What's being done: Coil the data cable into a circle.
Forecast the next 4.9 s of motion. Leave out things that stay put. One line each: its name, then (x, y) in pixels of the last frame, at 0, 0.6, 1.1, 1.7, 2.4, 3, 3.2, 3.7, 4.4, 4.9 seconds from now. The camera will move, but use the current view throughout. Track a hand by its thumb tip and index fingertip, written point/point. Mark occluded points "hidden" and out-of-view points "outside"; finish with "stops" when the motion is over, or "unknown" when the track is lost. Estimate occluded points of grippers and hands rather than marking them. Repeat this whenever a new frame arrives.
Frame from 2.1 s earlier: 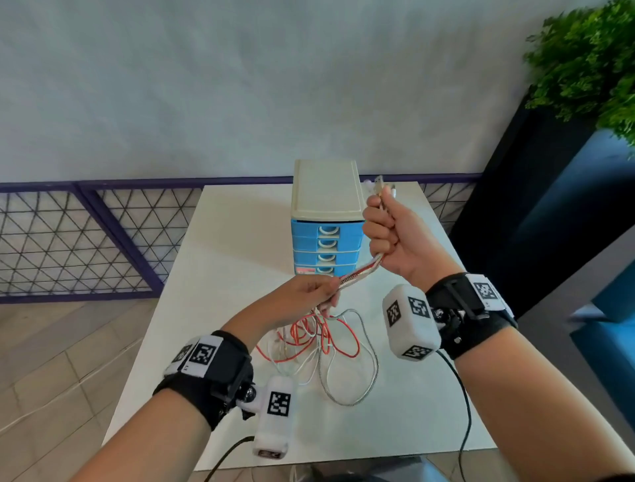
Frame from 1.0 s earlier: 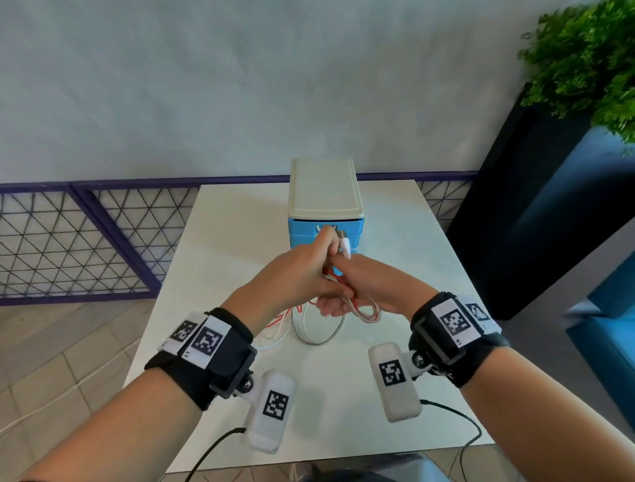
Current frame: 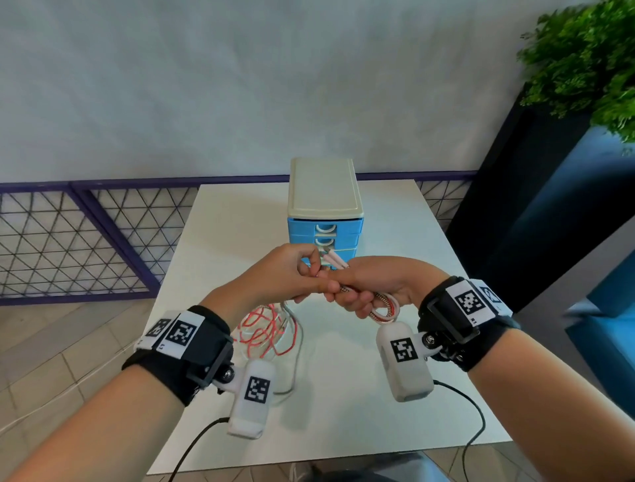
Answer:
bundle of red, white and grey data cables: (349, 289) (323, 270) (319, 271) (328, 247) (356, 283) (340, 270) (334, 270) (334, 278) (343, 279) (348, 279)
left hand: (336, 287)/(312, 275) (320, 249)/(314, 299) (305, 242)/(295, 283) (323, 254)/(316, 275) (354, 269)/(353, 254) (311, 326)/(313, 319) (282, 336)/(295, 322) (331, 286)/(325, 250) (345, 252)/(339, 298) (346, 291)/(346, 309)
right hand: (315, 272)/(332, 293) (331, 253)/(338, 271) (333, 266)/(342, 280) (350, 233)/(351, 251) (338, 222)/(345, 245) (396, 170)/(393, 193) (409, 153)/(403, 179) (375, 168)/(371, 196) (382, 176)/(364, 203) (417, 170)/(399, 192)

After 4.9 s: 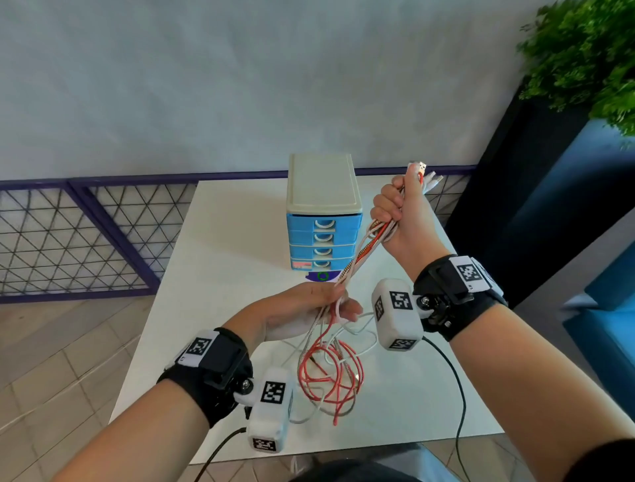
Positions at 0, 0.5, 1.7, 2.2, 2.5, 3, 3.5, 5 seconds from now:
bundle of red, white and grey data cables: (347, 273) (343, 271) (351, 283) (355, 265) (352, 268) (344, 236) (352, 270) (353, 256)
left hand: (345, 286)/(345, 304) (335, 257)/(331, 287) (345, 270)/(328, 230) (331, 253)/(318, 243) (326, 233)/(320, 272) (305, 246)/(301, 279) (351, 260)/(354, 253) (307, 313)/(308, 310)
right hand: (416, 165)/(397, 187) (423, 166)/(407, 185) (325, 236)/(321, 276) (331, 267)/(329, 281) (327, 258)/(335, 275) (347, 236)/(346, 247) (347, 210)/(325, 250) (384, 172)/(388, 199)

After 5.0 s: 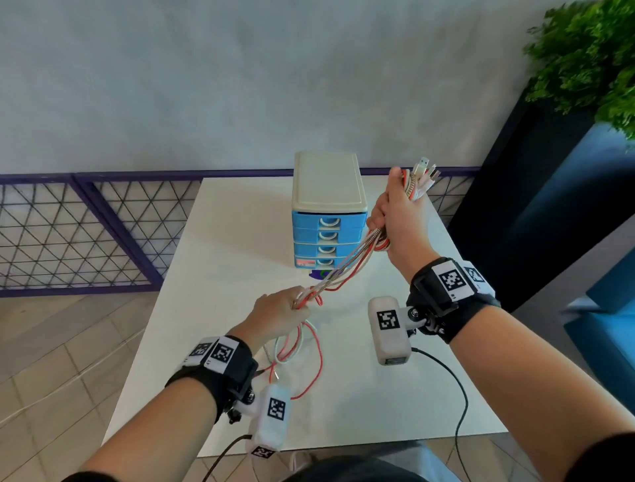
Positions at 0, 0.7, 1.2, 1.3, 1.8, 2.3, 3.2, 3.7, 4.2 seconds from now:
bundle of red, white and grey data cables: (359, 253) (365, 248) (362, 235) (362, 234) (357, 224) (372, 221) (354, 232) (361, 232) (371, 243)
left hand: (312, 309)/(312, 307) (314, 315)/(307, 288) (300, 279)/(272, 247) (300, 274)/(271, 242) (323, 272)/(319, 261) (287, 308)/(284, 314) (323, 222)/(329, 225) (368, 240)/(355, 270) (350, 269)/(346, 296)
right hand: (391, 170)/(396, 198) (409, 158)/(402, 184) (407, 157)/(400, 176) (408, 151)/(400, 175) (392, 154)/(385, 169) (430, 131)/(422, 153) (369, 154)/(369, 182) (384, 155)/(377, 185) (416, 150)/(403, 171)

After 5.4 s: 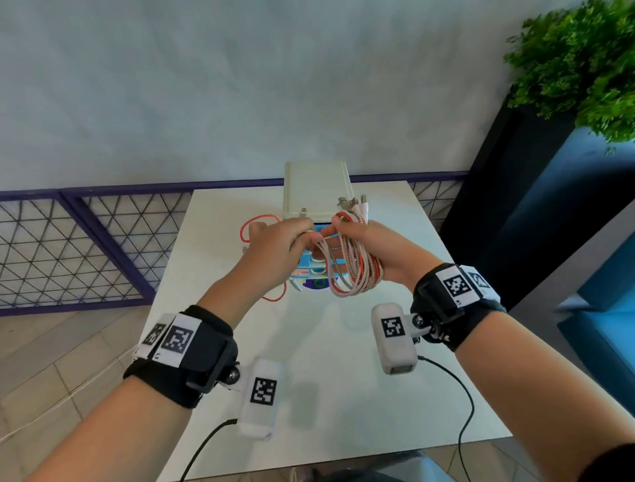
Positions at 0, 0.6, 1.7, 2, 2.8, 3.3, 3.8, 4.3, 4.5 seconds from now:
bundle of red, white and grey data cables: (352, 258) (346, 283) (363, 242) (369, 246) (359, 244) (364, 233) (351, 250) (361, 251) (363, 252)
left hand: (316, 228)/(310, 244) (316, 244)/(314, 256) (290, 293)/(301, 290) (286, 274)/(291, 278) (293, 306)/(294, 325) (278, 315)/(279, 308) (321, 253)/(319, 235) (307, 276)/(318, 273) (313, 241)/(331, 264)
right hand: (329, 220)/(317, 240) (314, 252)/(306, 265) (343, 216)/(344, 223) (358, 213)/(358, 220) (349, 207)/(352, 216) (350, 197)/(353, 209) (322, 229)/(328, 236) (332, 231)/(332, 234) (334, 229)/(335, 235)

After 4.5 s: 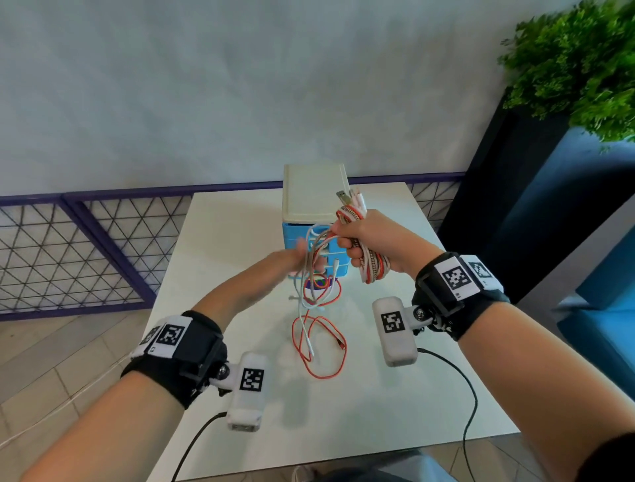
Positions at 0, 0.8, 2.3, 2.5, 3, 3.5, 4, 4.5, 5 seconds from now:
bundle of red, white and grey data cables: (361, 250) (361, 253) (342, 249) (338, 254) (360, 244) (362, 233) (358, 237) (376, 231) (348, 244)
left hand: (311, 241)/(330, 263) (313, 256)/(320, 282) (333, 263)/(320, 266) (339, 288)/(338, 299) (318, 300)/(331, 305) (313, 308)/(315, 278) (299, 264)/(309, 261) (274, 282)/(283, 298) (351, 281)/(344, 281)
right hand: (332, 229)/(333, 235) (330, 226)/(333, 231) (327, 218)/(327, 229) (334, 216)/(324, 230) (365, 195)/(364, 204) (368, 180)/(367, 187) (365, 185)/(366, 196) (383, 181)/(385, 189) (339, 197)/(340, 205)

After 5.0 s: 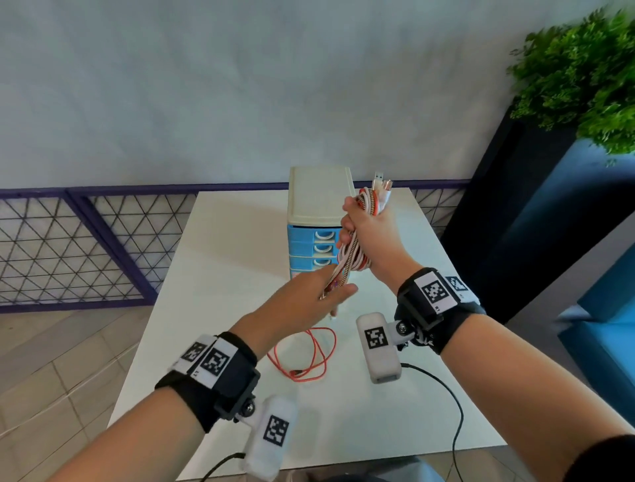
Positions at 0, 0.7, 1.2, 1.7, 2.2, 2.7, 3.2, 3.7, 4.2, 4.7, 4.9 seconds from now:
bundle of red, white and grey data cables: (354, 248) (374, 260) (348, 290) (353, 279) (346, 277) (348, 276) (355, 277) (343, 270) (349, 264) (354, 263) (352, 269)
left hand: (356, 286)/(348, 285) (309, 286)/(311, 302) (326, 277)/(332, 280) (315, 246)/(312, 227) (314, 292)/(328, 309) (311, 280)/(317, 273) (334, 294)/(348, 285) (313, 243)/(319, 254) (344, 253)/(359, 263) (352, 250)/(355, 269) (351, 255)/(349, 278)
right hand: (347, 201)/(347, 209) (361, 213)/(364, 221) (322, 257)/(307, 272) (339, 235)/(324, 252) (322, 251)/(323, 254) (340, 242)/(337, 252) (341, 253)/(340, 258) (323, 246)/(318, 250) (331, 239)/(334, 251) (349, 220)/(331, 231) (324, 240)/(323, 258)

